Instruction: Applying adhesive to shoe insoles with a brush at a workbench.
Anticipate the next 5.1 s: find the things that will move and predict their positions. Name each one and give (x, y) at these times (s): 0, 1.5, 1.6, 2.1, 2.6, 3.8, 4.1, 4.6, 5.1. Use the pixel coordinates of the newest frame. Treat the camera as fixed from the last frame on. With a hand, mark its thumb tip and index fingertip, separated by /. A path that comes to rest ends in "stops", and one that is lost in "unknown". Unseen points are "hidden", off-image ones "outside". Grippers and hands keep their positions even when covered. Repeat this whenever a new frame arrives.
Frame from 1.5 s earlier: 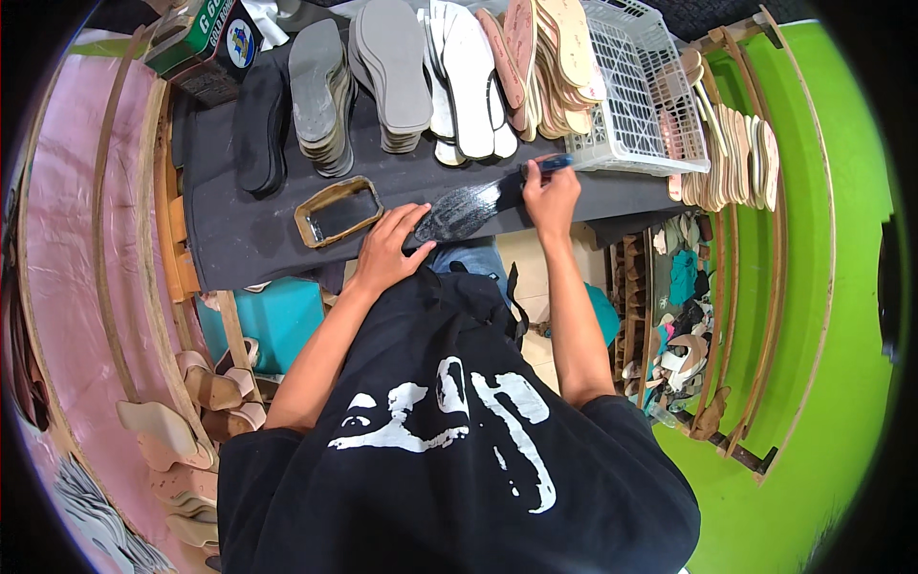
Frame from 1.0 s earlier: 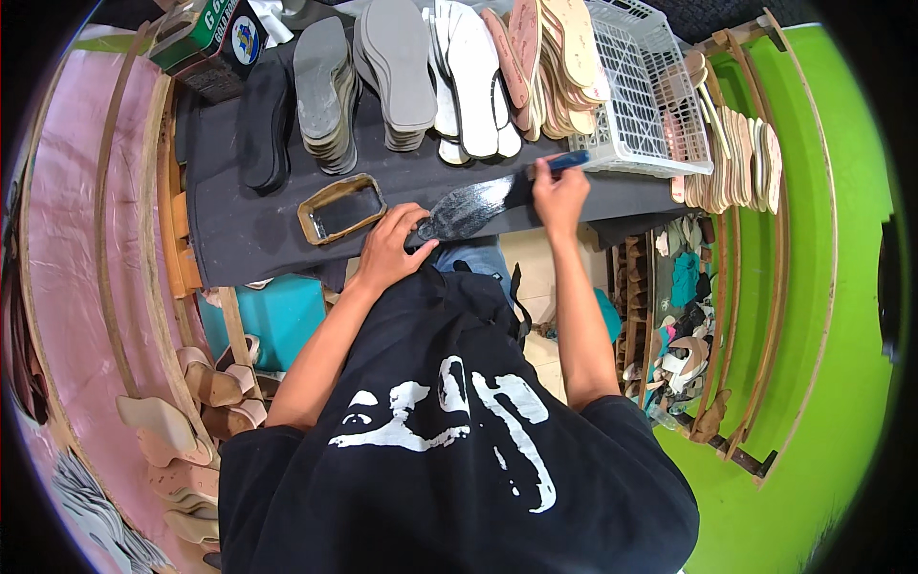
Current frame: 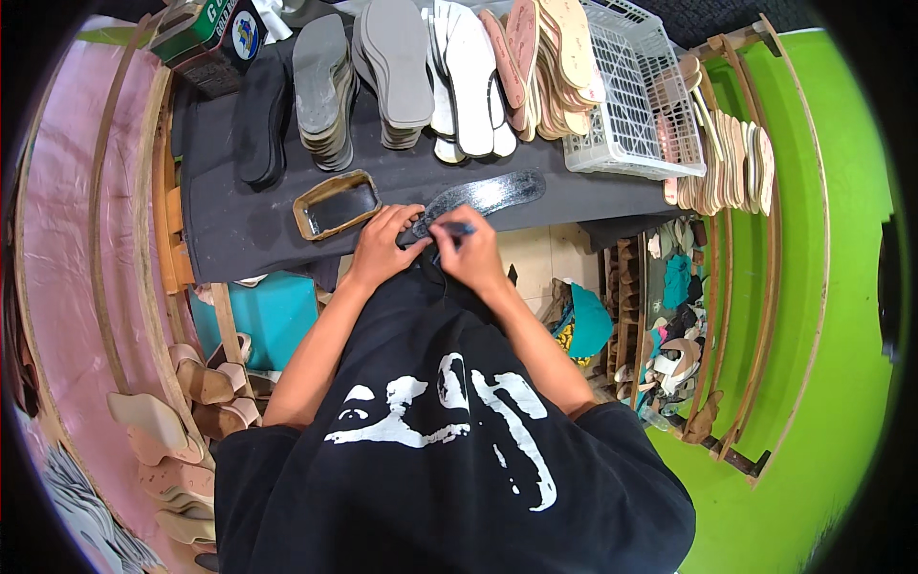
blue-handled glue brush: (449, 230) (454, 225) (509, 201) (453, 245) (508, 215) (514, 203) (466, 221) (429, 236) (463, 197)
left hand: (426, 240)/(421, 208) (410, 247)/(406, 234) (410, 246)/(410, 227) (410, 245)/(413, 224) (411, 245)/(412, 224) (409, 239)/(409, 220) (405, 237)/(409, 217) (400, 231)/(407, 218) (406, 238)/(404, 227)
right hand: (443, 225)/(446, 222) (440, 226)/(445, 224) (487, 201)/(490, 202) (449, 235)/(452, 231) (508, 219)/(503, 207) (510, 210)/(510, 199) (451, 223)/(457, 219) (421, 239)/(426, 230) (444, 196)/(453, 193)

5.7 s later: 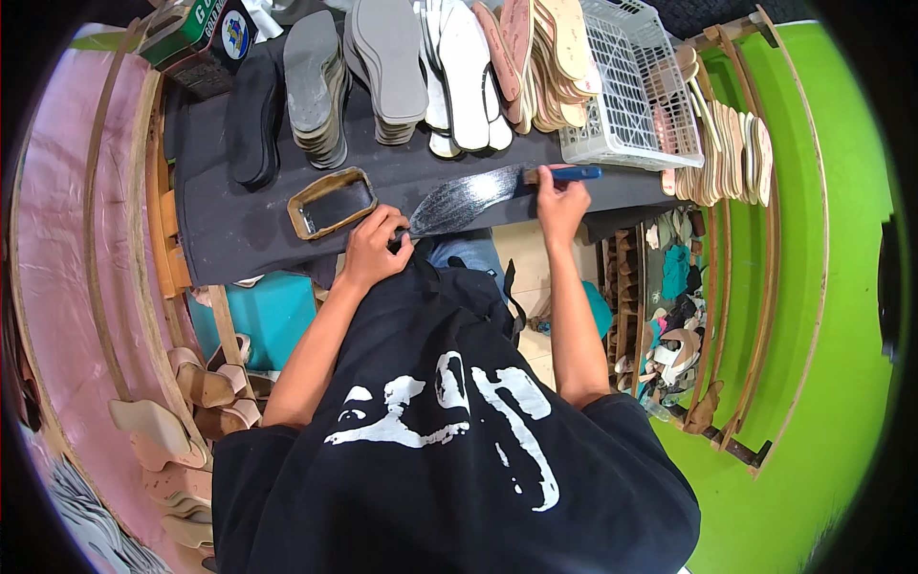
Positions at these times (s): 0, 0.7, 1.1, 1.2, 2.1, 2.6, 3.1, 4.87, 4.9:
blue-handled glue brush: (562, 175) (557, 185) (571, 175) (568, 170) (450, 231) (497, 212) (532, 190) (441, 245) (441, 244)
right hand: (536, 168)/(539, 170) (545, 181)/(549, 181) (545, 171)/(549, 171) (548, 168)/(553, 168) (450, 226)/(449, 217) (499, 211)/(496, 201) (522, 187)/(527, 186) (463, 224)/(465, 217) (453, 230)/(456, 222)

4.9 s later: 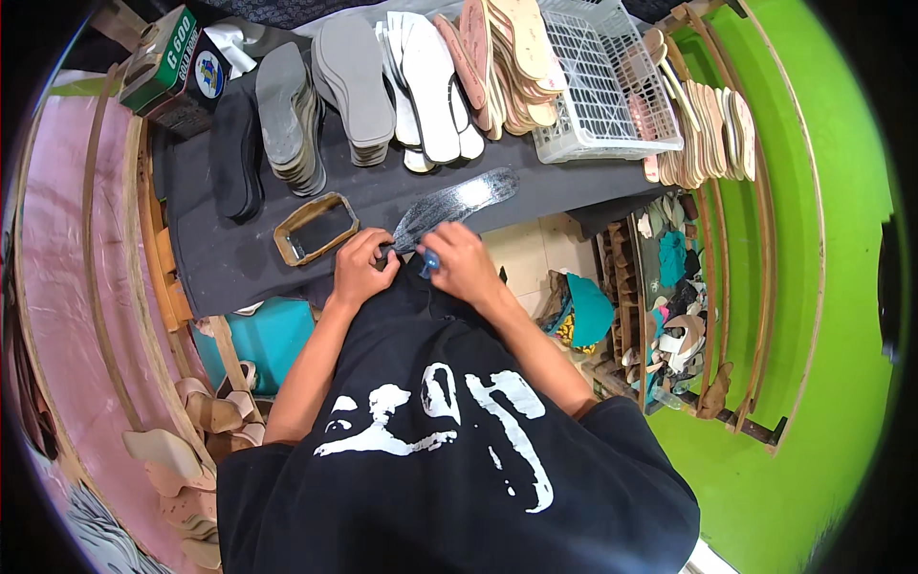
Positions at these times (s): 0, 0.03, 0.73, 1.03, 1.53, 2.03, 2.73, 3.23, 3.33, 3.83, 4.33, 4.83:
blue-handled glue brush: (427, 258) (427, 257) (481, 192) (457, 208) (467, 180) (533, 155) (490, 206) (536, 184) (489, 214) (522, 194) (515, 184) (420, 190)
left hand: (391, 254)/(389, 240) (391, 253)/(389, 240) (391, 253)/(389, 240) (391, 252)/(390, 239) (391, 252)/(391, 238) (391, 253)/(390, 238) (388, 254)/(389, 240) (388, 254)/(389, 240) (387, 254)/(388, 239) (387, 253)/(389, 239) (393, 249)/(390, 238) (356, 255)/(350, 240)
right hand: (447, 236)/(448, 229) (437, 243)/(439, 235) (462, 197)/(470, 198) (462, 216)/(460, 202) (469, 189)/(470, 181) (511, 159)/(516, 160) (494, 203)/(491, 197) (523, 183)/(525, 182) (492, 216)/(486, 205) (503, 198)/(505, 197) (494, 183)/(499, 185) (391, 192)/(399, 186)

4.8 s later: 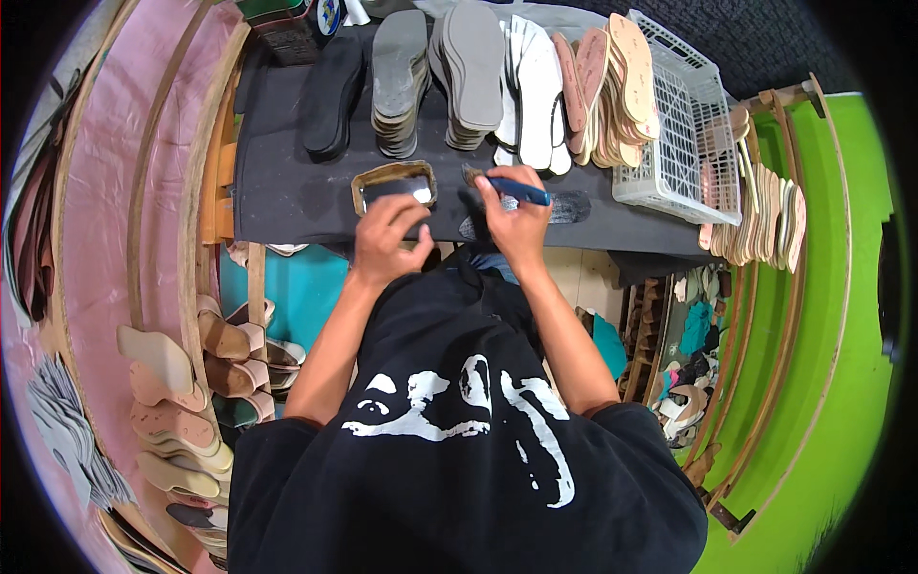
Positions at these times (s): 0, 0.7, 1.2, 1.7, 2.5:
blue-handled glue brush: (508, 187) (437, 168) stops
black insole: (528, 214) (528, 214) (532, 213) (541, 216) (670, 136)
left hand: (423, 228)/(422, 212) (414, 209)/(408, 179) (480, 251)/(479, 202) (485, 250)/(479, 206) (626, 111)/(613, 53)
right hand: (478, 180)/(487, 177) (483, 175)/(498, 144) (577, 212)/(582, 186) (589, 231)/(593, 194) (702, 220)/(691, 195)

